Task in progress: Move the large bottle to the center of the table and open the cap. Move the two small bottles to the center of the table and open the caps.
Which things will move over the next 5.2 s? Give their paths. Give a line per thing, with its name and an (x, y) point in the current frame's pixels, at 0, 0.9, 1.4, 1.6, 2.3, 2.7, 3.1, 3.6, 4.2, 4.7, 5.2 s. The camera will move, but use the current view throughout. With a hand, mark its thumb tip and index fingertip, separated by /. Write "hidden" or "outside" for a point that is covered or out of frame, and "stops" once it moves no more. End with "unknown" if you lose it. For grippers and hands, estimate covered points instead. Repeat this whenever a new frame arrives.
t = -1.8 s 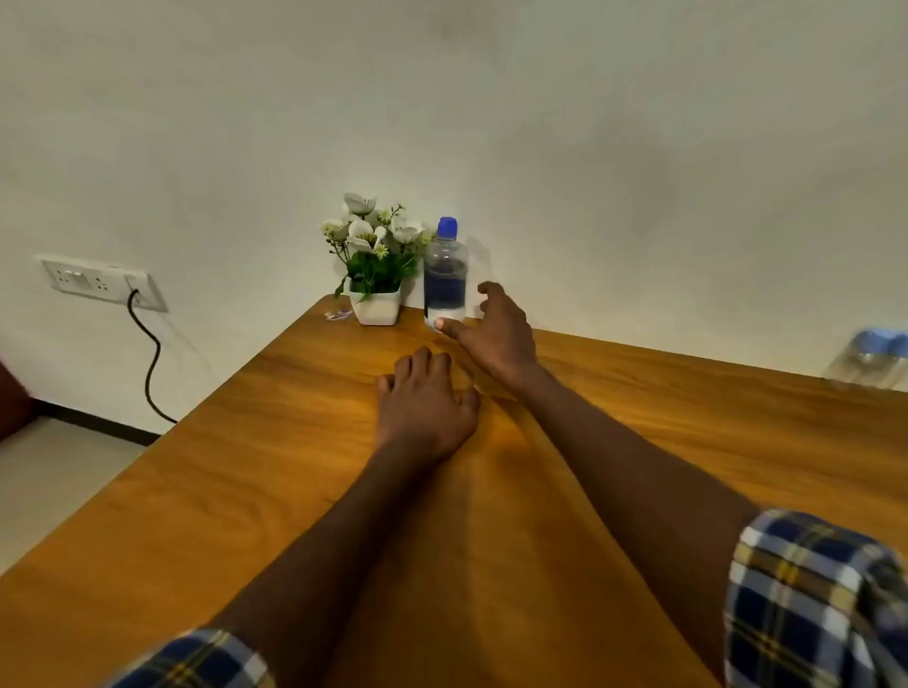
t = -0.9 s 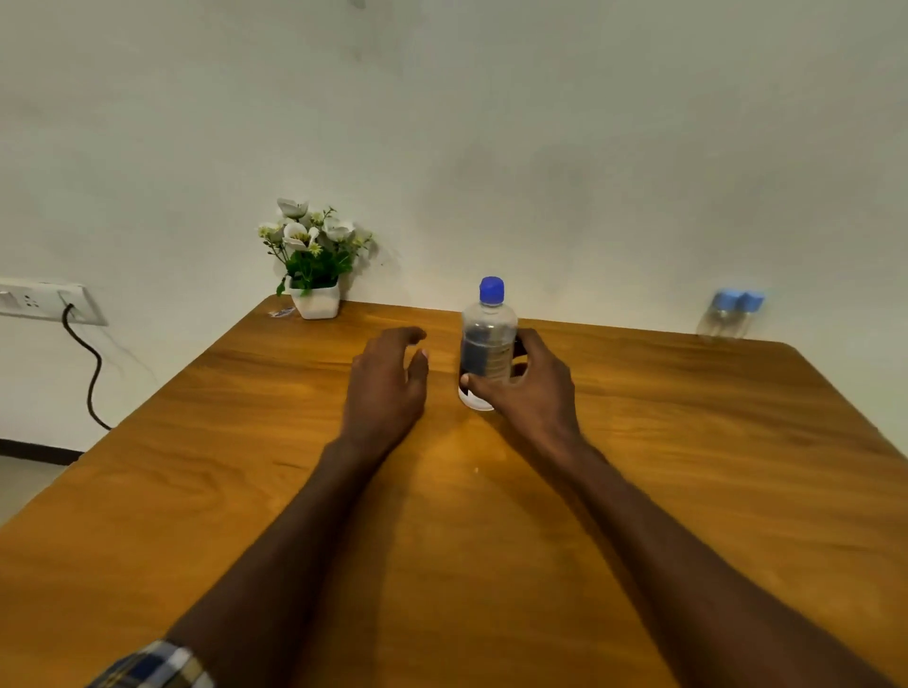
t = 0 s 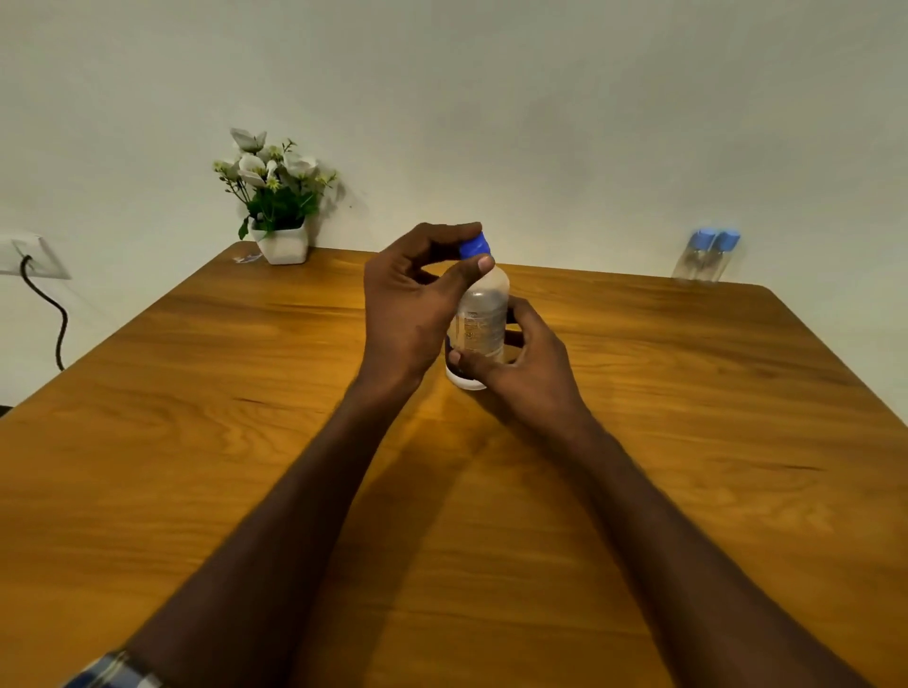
dark blue cap: (474, 247) (391, 335) (379, 350) stops
small clear bottle: (692, 261) (692, 261) (692, 261) (692, 261) (692, 261) (692, 261) (687, 259) (681, 257) (691, 264) (690, 267) (604, 360)
light blue cap: (702, 240) (702, 240) (702, 240) (702, 240) (702, 240) (702, 240) (702, 240) (693, 229) (707, 241) (716, 236) (624, 320)
left hand: (479, 260)/(467, 234) (401, 337)/(398, 316) (403, 359)/(383, 320) (379, 292)/(370, 289) (650, 337)/(651, 325) (669, 334)/(646, 307) (667, 333)/(645, 305) (669, 332)/(644, 305) (667, 333)/(644, 305) (636, 317)/(634, 303) (539, 397)/(547, 396)
right hand: (451, 346)/(491, 289) (451, 351)/(488, 289) (447, 350)/(486, 289) (454, 358)/(494, 282) (719, 299)/(729, 285) (716, 275)/(743, 265) (692, 237)/(725, 226) (687, 230)/(707, 222) (700, 248)/(713, 239) (715, 245)/(724, 229) (616, 333)/(635, 306)

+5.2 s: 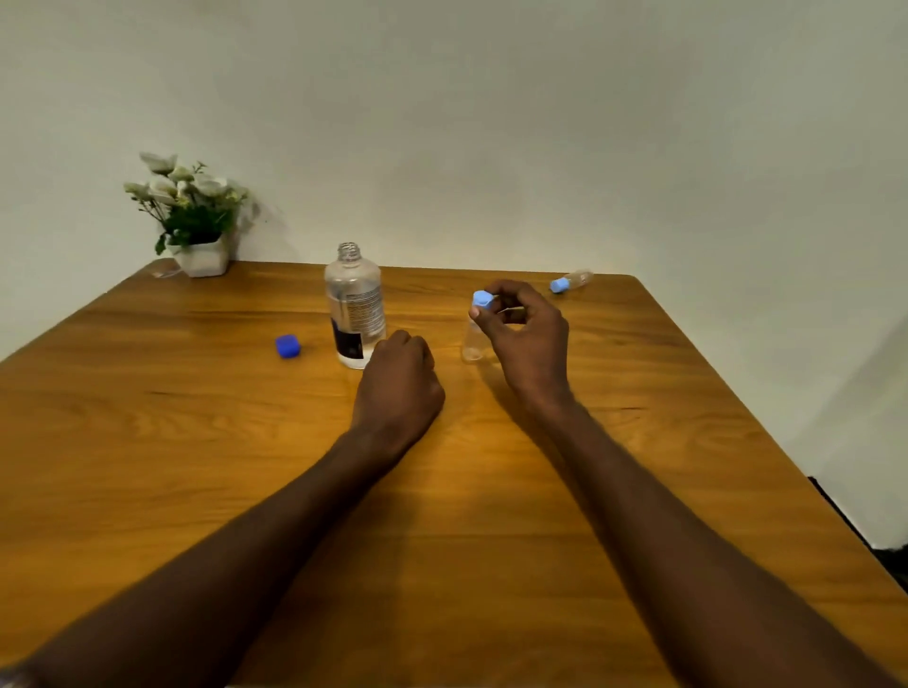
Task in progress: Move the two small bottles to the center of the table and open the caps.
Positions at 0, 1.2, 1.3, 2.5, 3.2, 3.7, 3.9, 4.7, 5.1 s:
small clear bottle: (577, 279) (577, 279) (577, 279) (514, 346) (501, 342) stops
light blue cap: (559, 285) (559, 285) (559, 285) (520, 316) (507, 311) stops
left hand: (424, 370)/(431, 369) (564, 339)/(555, 321) (563, 337)/(554, 317) (435, 360)/(442, 340) (448, 359)/(448, 337) (434, 360)/(444, 346) (416, 345)/(429, 343) (300, 333)/(297, 311) (300, 332)/(315, 319)
right hand: (475, 310)/(489, 287) (601, 303)/(598, 267) (593, 298)/(582, 259) (486, 355)/(509, 341) (497, 362)/(508, 355) (484, 365)/(514, 357) (497, 368)/(533, 346) (329, 338)/(380, 293) (337, 349)/(395, 294)

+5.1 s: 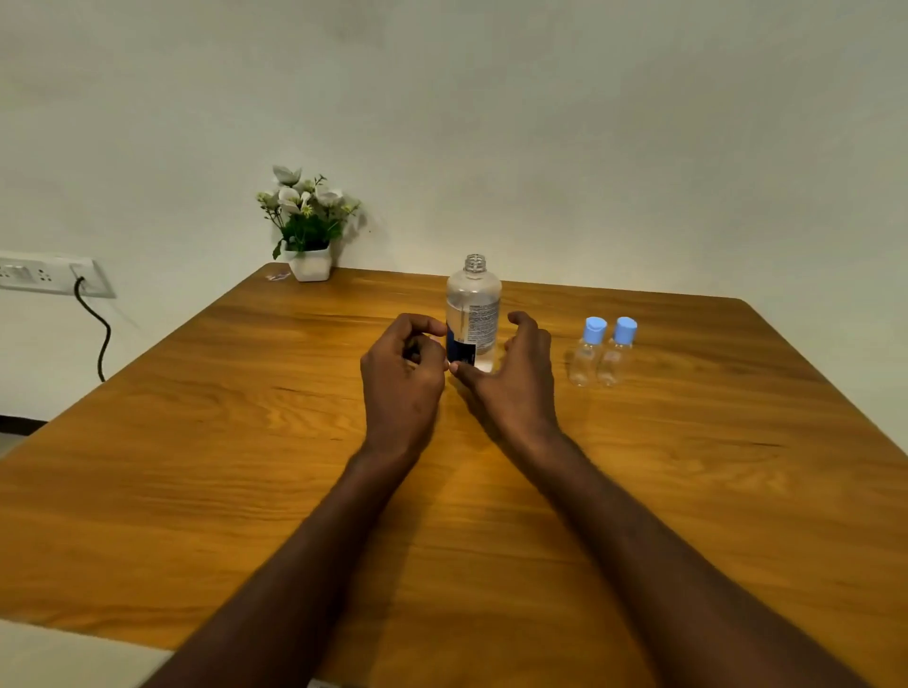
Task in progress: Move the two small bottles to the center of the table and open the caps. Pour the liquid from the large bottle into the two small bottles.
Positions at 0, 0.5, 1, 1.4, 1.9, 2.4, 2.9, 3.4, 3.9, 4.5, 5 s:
small clear bottle: (586, 360) (586, 360) (566, 350) (530, 354) (530, 361) (534, 351) (535, 349) (527, 350) stops
light blue cap: (594, 329) (594, 329) (563, 320) (500, 337) (504, 354) (511, 342) stops
left hand: (430, 341)/(444, 330) (602, 364)/(573, 311) (580, 334)/(564, 313) (515, 345)/(502, 320) (490, 339)/(495, 348) (500, 317)/(506, 336) (506, 311)/(504, 332) (488, 322)/(491, 339) (488, 322)/(486, 339) (487, 321)/(488, 335) (495, 322)/(509, 338)
right hand: (453, 360)/(511, 308) (643, 328)/(663, 301) (626, 329)/(628, 311) (543, 330)/(522, 361) (542, 333)/(538, 357) (550, 321)/(535, 344) (552, 317)/(536, 344) (542, 318)/(530, 350) (536, 321)/(526, 351) (535, 324)/(519, 352) (540, 328)/(515, 358)

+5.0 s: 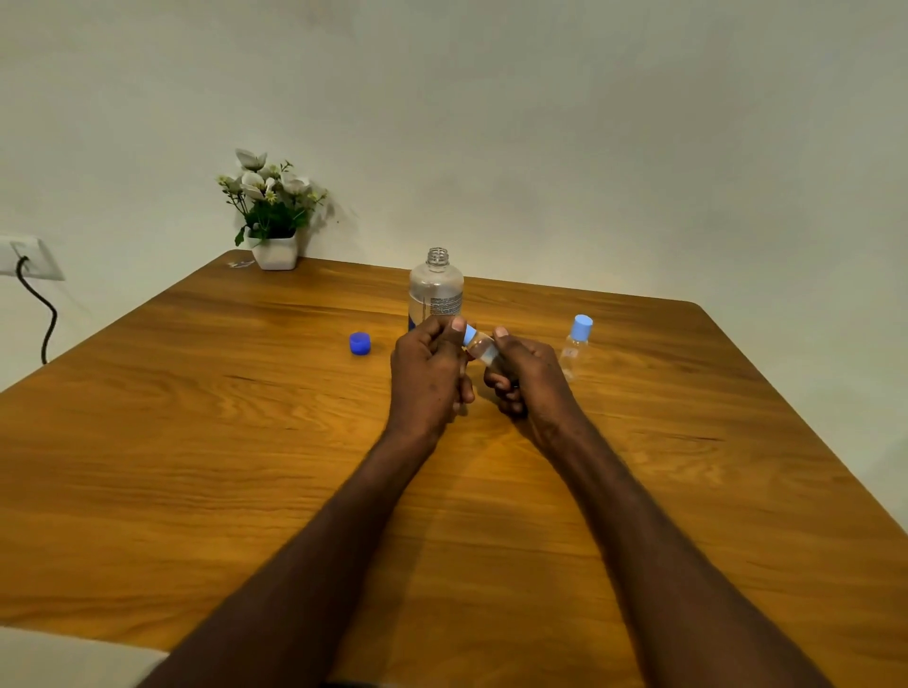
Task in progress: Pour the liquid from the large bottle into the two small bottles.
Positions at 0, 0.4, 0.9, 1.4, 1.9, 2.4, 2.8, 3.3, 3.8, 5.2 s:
small clear bottle: (488, 352) (486, 344) (487, 346) (497, 357) (499, 361) (500, 360) (499, 361) (483, 355) (426, 381) (509, 337)
light blue cap: (468, 333) (460, 336) (463, 334) (465, 337) (469, 339) (471, 340) (470, 339) (450, 338) (350, 368) (335, 381)
left hand: (457, 317)/(470, 334) (448, 322)/(457, 318) (450, 323)/(463, 328) (453, 327)/(468, 331) (458, 328)/(469, 332) (458, 328)/(474, 334) (456, 328)/(468, 336) (444, 309)/(442, 345) (351, 368)/(351, 343) (345, 361)/(350, 339)
right hand: (500, 325)/(474, 353) (481, 341)/(473, 329) (479, 341)/(481, 336) (499, 325)/(479, 344) (488, 339)/(483, 345) (499, 324)/(476, 347) (490, 338)/(485, 347) (466, 380)/(478, 341) (414, 388)/(433, 351) (523, 344)/(546, 330)

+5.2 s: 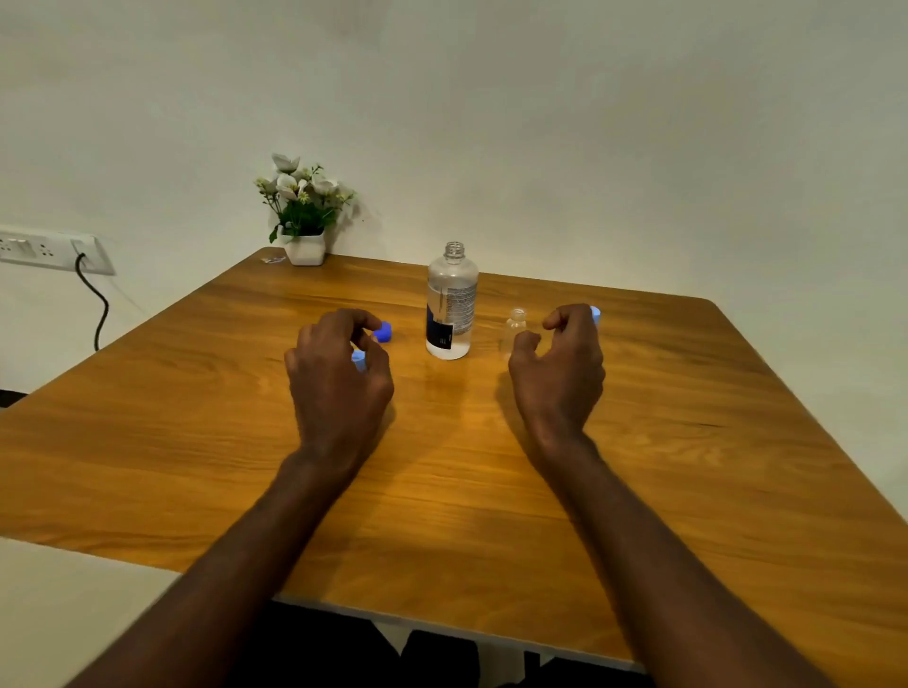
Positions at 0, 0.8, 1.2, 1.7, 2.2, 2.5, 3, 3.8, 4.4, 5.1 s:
small clear bottle: hidden (595, 346) (562, 376) (545, 362) (542, 359) (544, 361) stops
light blue cap: (596, 314) (585, 307) (527, 356) (520, 354) (514, 345) stops
left hand: (369, 343)/(374, 322) (521, 335)/(527, 341) (542, 351)/(541, 360) (529, 351)/(524, 356) (522, 345)/(520, 347) (521, 346)/(519, 347) (520, 346)/(518, 345) (522, 345)/(520, 346) (522, 344)/(518, 346) (521, 340)/(512, 346)
right hand: (531, 331)/(553, 318) (599, 319)/(563, 331) (562, 338)/(541, 380) (546, 353)/(540, 363) (548, 352)/(541, 360) (548, 352)/(538, 357) (551, 347)/(538, 354) (552, 343)/(538, 351) (552, 343)/(538, 351) (537, 380)/(546, 352)

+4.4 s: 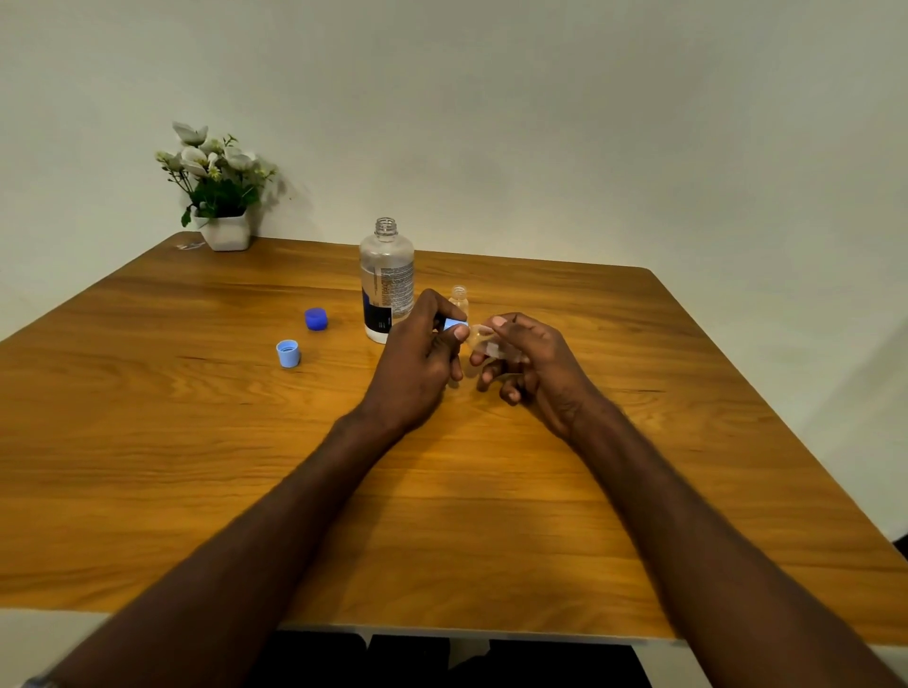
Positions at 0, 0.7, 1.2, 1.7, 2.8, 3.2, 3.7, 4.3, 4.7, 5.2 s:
large clear bottle with dark label: (387, 282) (387, 282) (387, 282) (387, 282) (387, 282) (387, 282) (387, 282) (383, 279) (420, 263) (573, 288)
small clear bottle: (490, 345) (492, 340) (511, 321) (499, 331) (493, 314) stops
light blue cap: (454, 325) (448, 322) (412, 328) hidden hidden hidden (336, 353) stops
left hand: (462, 323)/(458, 325) (461, 319)/(452, 325) (421, 328)/(435, 313) (324, 359)/(329, 352) (344, 344)/(326, 342) (339, 323)/(321, 323) (264, 324)/(256, 304) (312, 327)/(311, 316) (316, 323)/(313, 306) (463, 330)/(433, 281)
right hand: (492, 320)/(480, 328) (480, 359)/(487, 329) (505, 327)/(520, 296) (493, 335)/(505, 304) (486, 324)/(503, 302) (517, 312)/(545, 291) (417, 319)/(443, 274) (349, 280)/(408, 244) (383, 249)/(449, 211) (546, 271)/(607, 234)

